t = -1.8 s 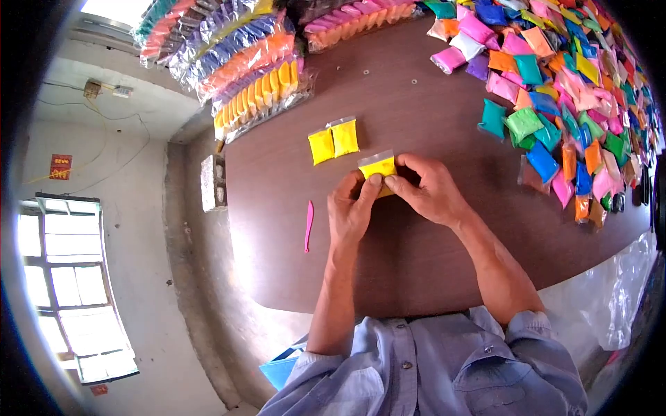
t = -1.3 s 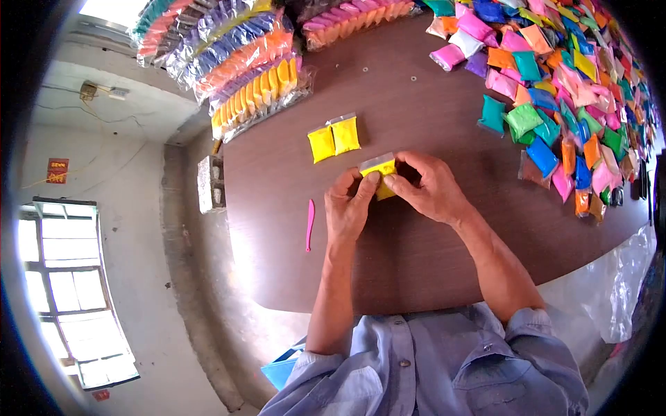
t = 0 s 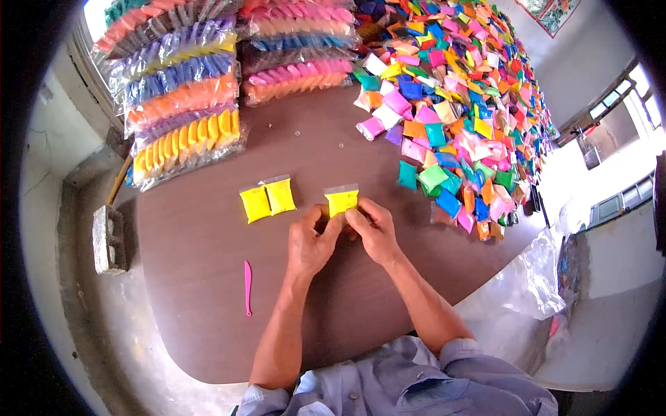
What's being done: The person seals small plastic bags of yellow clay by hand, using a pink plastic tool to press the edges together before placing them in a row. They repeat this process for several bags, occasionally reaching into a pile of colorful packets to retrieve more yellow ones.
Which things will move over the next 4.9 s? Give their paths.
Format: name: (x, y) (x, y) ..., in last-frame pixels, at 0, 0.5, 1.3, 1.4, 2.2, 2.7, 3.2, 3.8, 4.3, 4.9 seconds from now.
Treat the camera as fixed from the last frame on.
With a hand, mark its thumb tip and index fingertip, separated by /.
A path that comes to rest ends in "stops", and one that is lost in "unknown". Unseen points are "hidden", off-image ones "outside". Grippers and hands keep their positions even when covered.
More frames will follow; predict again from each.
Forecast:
small bag of yellow clay: (342, 202) (345, 207) (337, 213) (338, 214) (340, 213) (339, 213) (339, 217) (342, 219) (342, 213) (343, 209)

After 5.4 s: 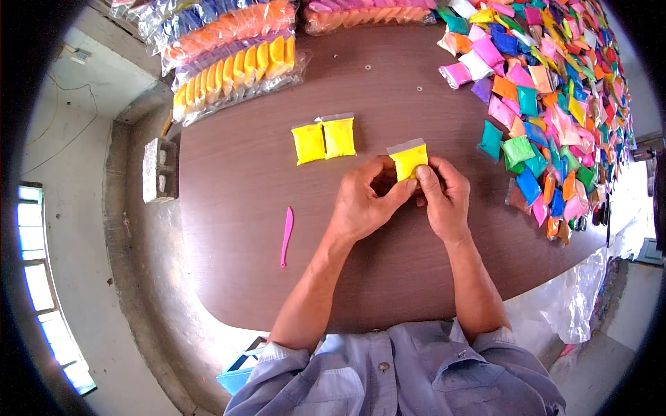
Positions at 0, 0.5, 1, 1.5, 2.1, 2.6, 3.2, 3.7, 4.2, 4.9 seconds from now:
small bag of yellow clay: (410, 161) (404, 169) (405, 174) (404, 179) (411, 176) (413, 172) (406, 170) (407, 175) stops
left hand: (410, 181)/(405, 171) (404, 172)/(397, 173) (401, 172)/(402, 170) (399, 176)/(399, 171) (407, 176)/(404, 173) (412, 177)/(404, 177) (403, 176)/(396, 180) (402, 175)/(402, 172) (400, 172)/(400, 171) (404, 182)/(397, 183)

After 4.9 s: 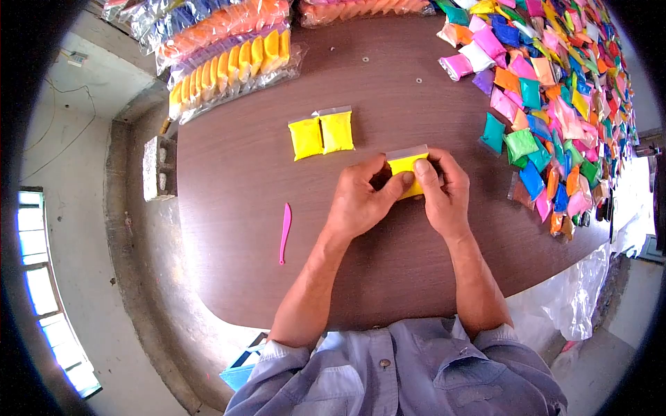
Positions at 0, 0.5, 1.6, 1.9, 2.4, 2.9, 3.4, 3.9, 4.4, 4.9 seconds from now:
left hand: (404, 176)/(397, 177) (407, 178)/(396, 177) (397, 165)/(393, 166) (402, 168)/(403, 165) (401, 168)/(400, 169) (406, 173)/(403, 173) (411, 174)/(402, 172) (407, 173)/(402, 173) (404, 171)/(402, 169) (402, 170)/(402, 167)

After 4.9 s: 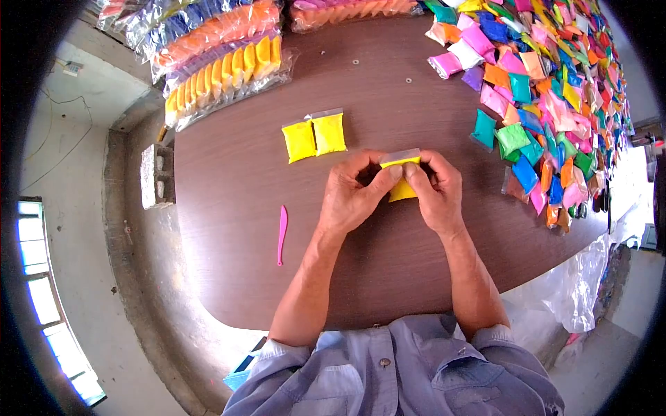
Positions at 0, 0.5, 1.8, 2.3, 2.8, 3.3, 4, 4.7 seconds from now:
small bag of yellow clay: (401, 175) (405, 174) (397, 163) (388, 183) (407, 208) (413, 213) (415, 215) (416, 209)
pink plastic clay tool: (282, 235) (282, 235) (282, 235) (282, 235) (283, 237) (284, 238) (290, 241) (382, 213)
left hand: (393, 168)/(393, 166) (395, 171)/(392, 173) (395, 176)/(386, 168) (318, 214)/(307, 205) (280, 245)/(275, 243) (281, 245)/(278, 242) (288, 247)/(284, 245) (380, 213)/(380, 207)
right hand: (407, 166)/(402, 162) (419, 158)/(410, 155) (412, 161)/(405, 153) (397, 178)/(400, 160) (410, 212)/(416, 192) (413, 236)/(420, 209) (410, 244)/(420, 212) (413, 238)/(418, 215)

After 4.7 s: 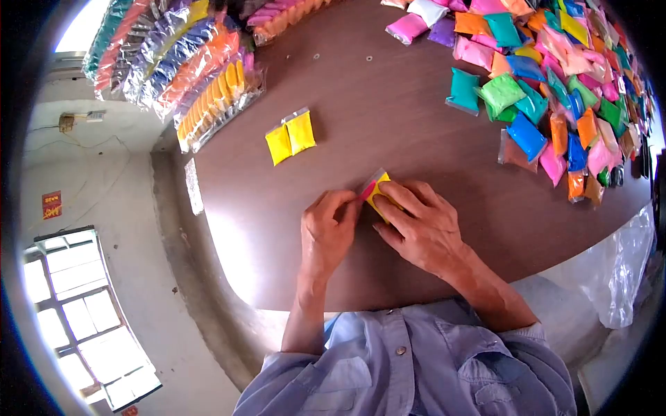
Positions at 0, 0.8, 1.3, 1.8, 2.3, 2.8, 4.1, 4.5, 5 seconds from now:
small bag of yellow clay: (382, 194) (383, 197) (381, 199) (381, 201) (380, 205) (379, 206) (373, 209) stops
pink plastic clay tool: (357, 201) (360, 166) (351, 186) (348, 190) (353, 193) (361, 207) (341, 218) (334, 218) (349, 200)
left hand: (352, 201)/(351, 195) (358, 165)/(354, 164) (347, 190)/(343, 187) (343, 194)/(340, 192) (346, 198)/(343, 196) (351, 211)/(349, 209) (336, 226)/(333, 223) (329, 227)/(327, 224) (342, 208)/(340, 201)

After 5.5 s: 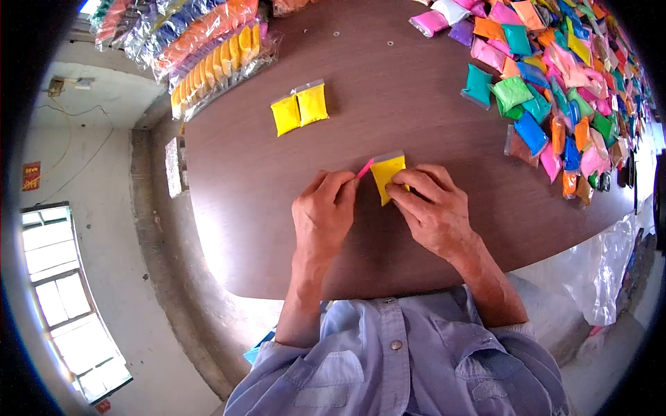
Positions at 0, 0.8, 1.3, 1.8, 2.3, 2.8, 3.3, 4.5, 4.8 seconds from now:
small bag of yellow clay: (390, 178) (393, 179) (387, 177) (392, 172) (353, 94) (346, 95) stops
pink plastic clay tool: (358, 176) (389, 162) (369, 177) (254, 146) (231, 129) (234, 127) stops
left hand: (351, 182)/(349, 176) (385, 166)/(381, 159) (364, 182)/(362, 178) (251, 152)/(249, 151) (227, 133)/(232, 134) (229, 129)/(232, 130) (230, 129)/(235, 131) (231, 133)/(235, 133) (233, 134)/(236, 136)
right hand: (399, 203)/(394, 193) (402, 204)/(395, 193) (402, 204)/(394, 193) (393, 194)/(386, 182) (348, 109)/(344, 100) (345, 109)/(341, 98) (352, 96)/(348, 81) outside (521, 4)/(520, 1)

